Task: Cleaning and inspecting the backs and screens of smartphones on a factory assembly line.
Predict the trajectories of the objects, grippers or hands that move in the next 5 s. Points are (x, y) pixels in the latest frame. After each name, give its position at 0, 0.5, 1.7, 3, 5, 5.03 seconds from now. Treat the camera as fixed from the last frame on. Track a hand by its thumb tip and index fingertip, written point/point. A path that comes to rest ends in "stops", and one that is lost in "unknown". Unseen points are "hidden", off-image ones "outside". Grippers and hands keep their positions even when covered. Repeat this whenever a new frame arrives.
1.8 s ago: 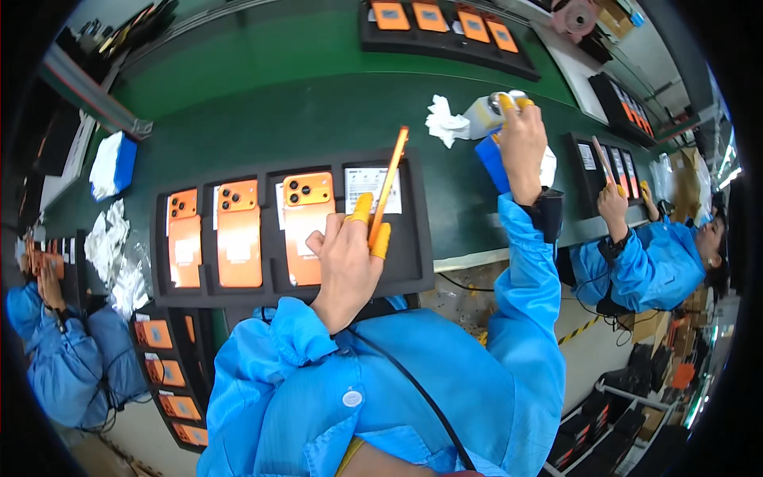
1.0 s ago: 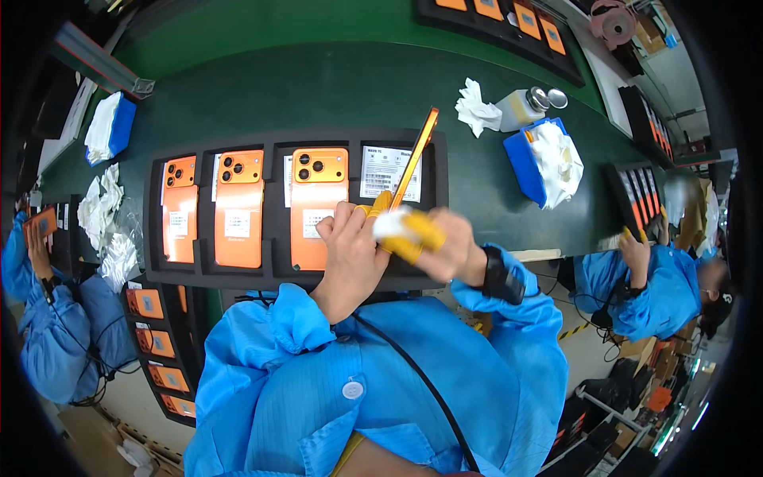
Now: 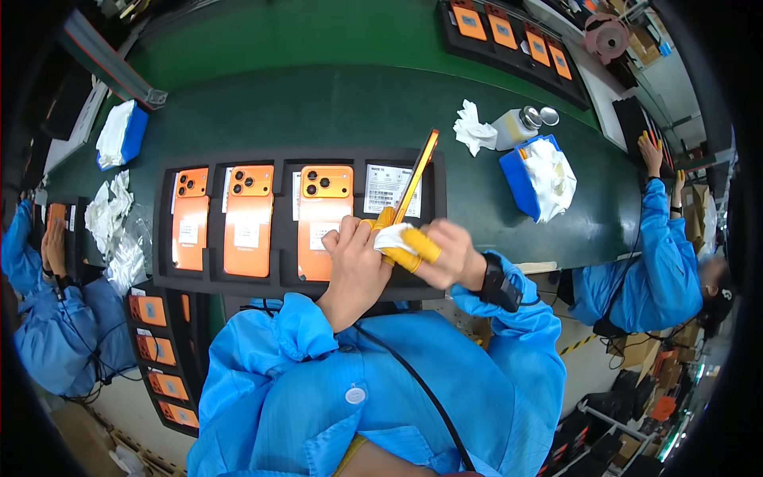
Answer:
orange smartphone: (414, 181) (422, 161) (307, 189) (296, 165) (296, 174) (299, 178)
folded white cleaning wipe: (393, 237) (435, 123) (369, 133) (302, 193) (412, 63) (438, 53)
left hand: (389, 251)/(383, 238) (421, 189)/(403, 179) (293, 196)/(286, 171) (269, 173)/(308, 161) (287, 173)/(290, 156) (297, 168)/(290, 151)
right hand: (414, 246)/(399, 234) (443, 147)/(430, 123) (356, 168)/(348, 129) (329, 214)/(289, 202) (415, 115)/(401, 82) (446, 90)/(436, 55)

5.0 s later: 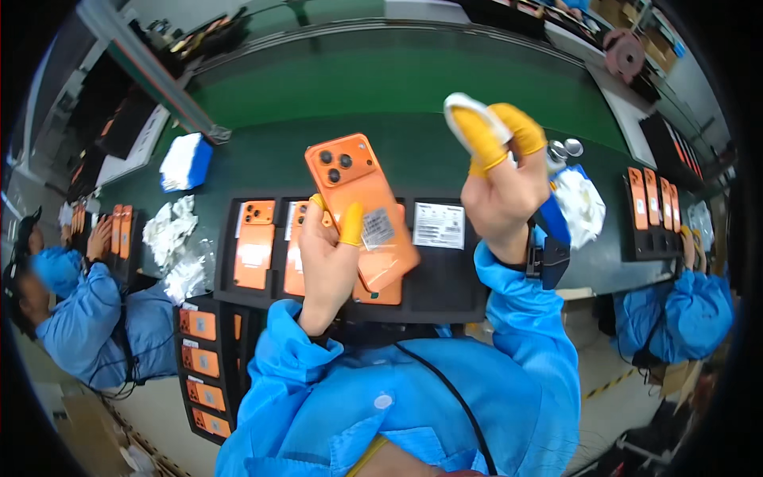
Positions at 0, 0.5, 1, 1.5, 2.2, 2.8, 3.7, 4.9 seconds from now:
orange smartphone: (361, 212) (441, 209) stops
orange smartphone: (380, 265) (380, 265) (380, 265) (364, 209) (368, 220) (370, 217) (364, 234) (341, 257)
folded white cleaning wipe: (469, 110) (554, 107) (576, 150) (549, 147) (388, 210) (380, 213) (366, 169) (364, 183)
left hand: (359, 205)/(352, 190) (462, 234)/(443, 220) (382, 285)/(354, 262) (365, 256)/(359, 239) (373, 272)/(366, 270) (371, 270)/(363, 264) (369, 208)/(360, 208) (337, 240)/(360, 225)
right hand: (478, 140)/(466, 113) (542, 138)/(549, 109) (583, 170)/(577, 152) (558, 176)/(547, 145) (402, 233)/(385, 220) (390, 238)/(378, 225) (382, 192)/(362, 173) (377, 208)/(350, 185)

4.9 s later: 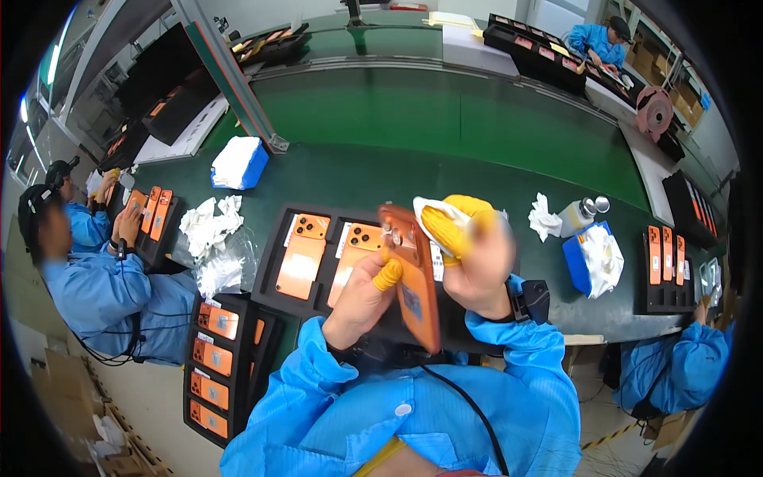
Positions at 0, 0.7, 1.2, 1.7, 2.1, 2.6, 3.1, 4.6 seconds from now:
orange smartphone: (411, 277) (403, 276) (379, 216) (395, 242) (383, 231) (392, 237) (392, 225) (419, 257)
folded white cleaning wipe: (434, 216) (425, 191) (397, 266) (423, 208) (385, 261) (415, 200) (389, 251) (401, 206)
left hand: (394, 263)/(413, 254) (387, 245)/(411, 254) (369, 215)/(389, 212) (378, 245)/(393, 231) (365, 240)/(385, 230) (382, 243)/(390, 230) (371, 232)/(393, 224) (344, 287)/(326, 269)
right hand: (439, 239)/(425, 216) (436, 219)/(414, 201) (416, 288)/(385, 276) (421, 238)/(412, 211) (404, 288)/(381, 269) (423, 233)/(407, 205) (410, 279)/(388, 258) (426, 228)/(397, 206)

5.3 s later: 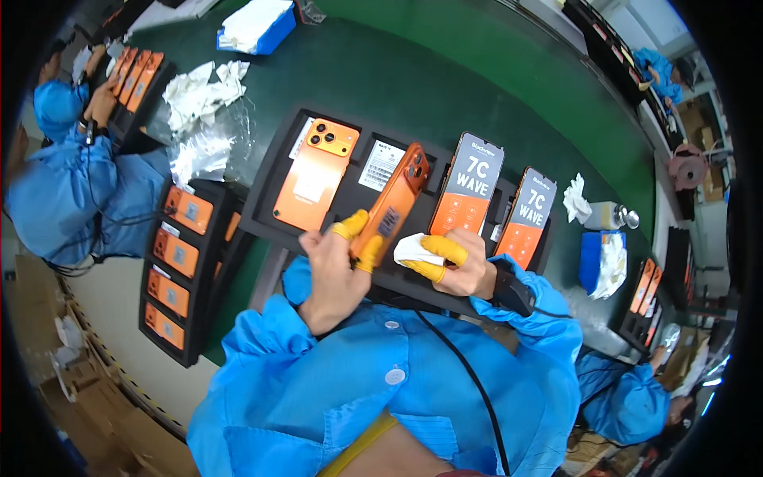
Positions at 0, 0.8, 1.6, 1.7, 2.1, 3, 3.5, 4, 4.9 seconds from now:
orange smartphone: (391, 205) (396, 182) (399, 162) (398, 166) (419, 152) (388, 157) (401, 178) (428, 220) (401, 153)
folded white cleaning wipe: (415, 249) (446, 120) (396, 144) (413, 113) (432, 119) (455, 148) (487, 149) (467, 117) (417, 192)
left hand: (373, 247)/(361, 220) (385, 227)/(379, 209) (386, 218)/(365, 192) (395, 197)/(369, 174) (384, 176)/(383, 167) (350, 170)/(351, 140) (363, 170)/(352, 154) (387, 188)/(426, 202) (371, 145)/(404, 150)
right hand: (426, 265)/(407, 257) (443, 160)/(431, 141) (411, 175)/(395, 158) (419, 143)/(402, 125) (431, 161)/(425, 128) (452, 198)/(444, 156) (480, 182)/(469, 148) (455, 166)/(453, 124) (428, 227)/(407, 203)

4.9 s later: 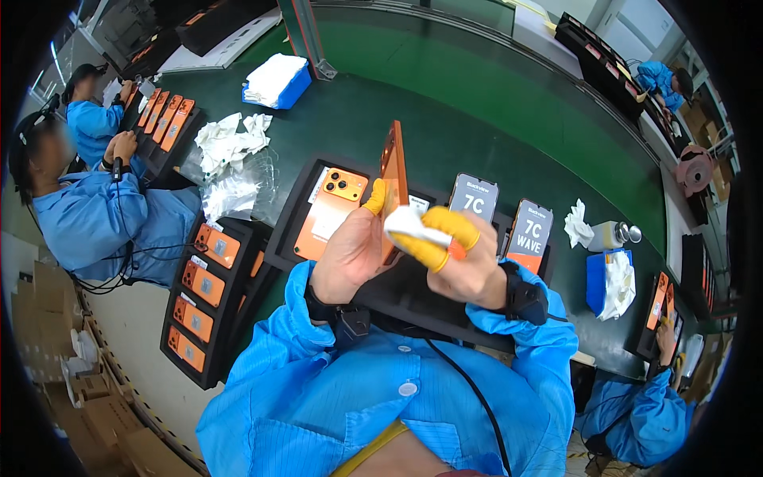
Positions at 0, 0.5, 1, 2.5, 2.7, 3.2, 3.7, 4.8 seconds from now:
orange smartphone: (393, 191) (409, 188) (407, 187) (439, 211) stops
orange smartphone: (329, 215) (329, 215) (329, 215) (329, 215) (329, 215) (358, 236) (369, 206) (376, 212)
folded white cleaning wipe: (411, 224) (407, 218) (403, 224) (391, 212) (357, 272) (406, 300) (433, 260) (372, 263)
left hand: (375, 187)/(403, 189) (386, 194)/(410, 190) (380, 194)/(404, 187) (353, 222)/(346, 203) (303, 241)/(292, 224) (349, 269)/(327, 253) (360, 256)/(352, 243) (372, 265)/(348, 242)
right hand: (425, 256)/(400, 232) (425, 248)/(412, 222) (422, 257)/(407, 228) (409, 242)/(399, 226) (381, 287)/(370, 276) (425, 317)/(412, 307) (451, 281)/(428, 262) (394, 269)/(377, 256)

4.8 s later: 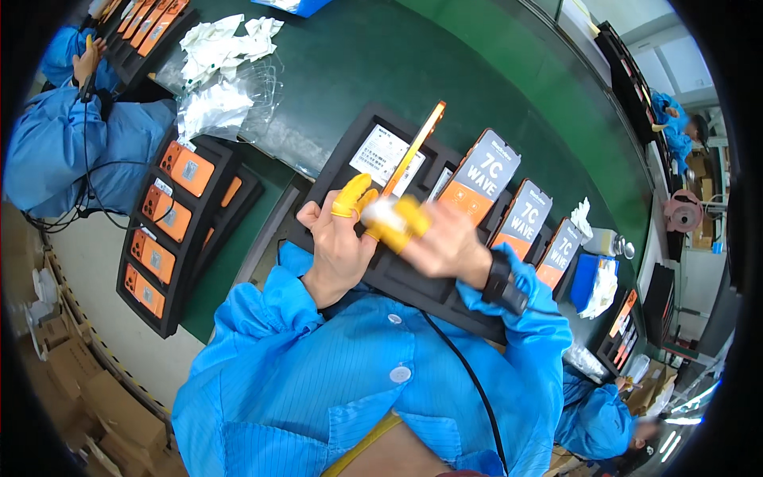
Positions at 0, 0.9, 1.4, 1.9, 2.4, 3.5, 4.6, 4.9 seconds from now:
orange smartphone: (408, 157) (401, 158) (402, 136) (402, 153) (395, 166) (417, 212) (408, 160) (443, 149)
folded white cleaning wipe: (383, 213) (421, 127) (442, 106) (493, 152) (493, 177) (481, 155) (462, 174) (474, 153)
left hand: (380, 215)/(363, 185) (375, 209)/(365, 156) (384, 156)/(384, 141) (370, 164)/(378, 136) (392, 187)/(381, 156) (399, 185)/(429, 193) (391, 147)/(419, 147) (406, 151)/(434, 155)
right hand: (406, 224)/(393, 207) (426, 167)/(425, 153) (439, 144)/(439, 110) (472, 195)/(486, 156) (475, 215)/(493, 180) (469, 192)/(480, 154) (457, 218)/(460, 186) (461, 201)/(469, 163)

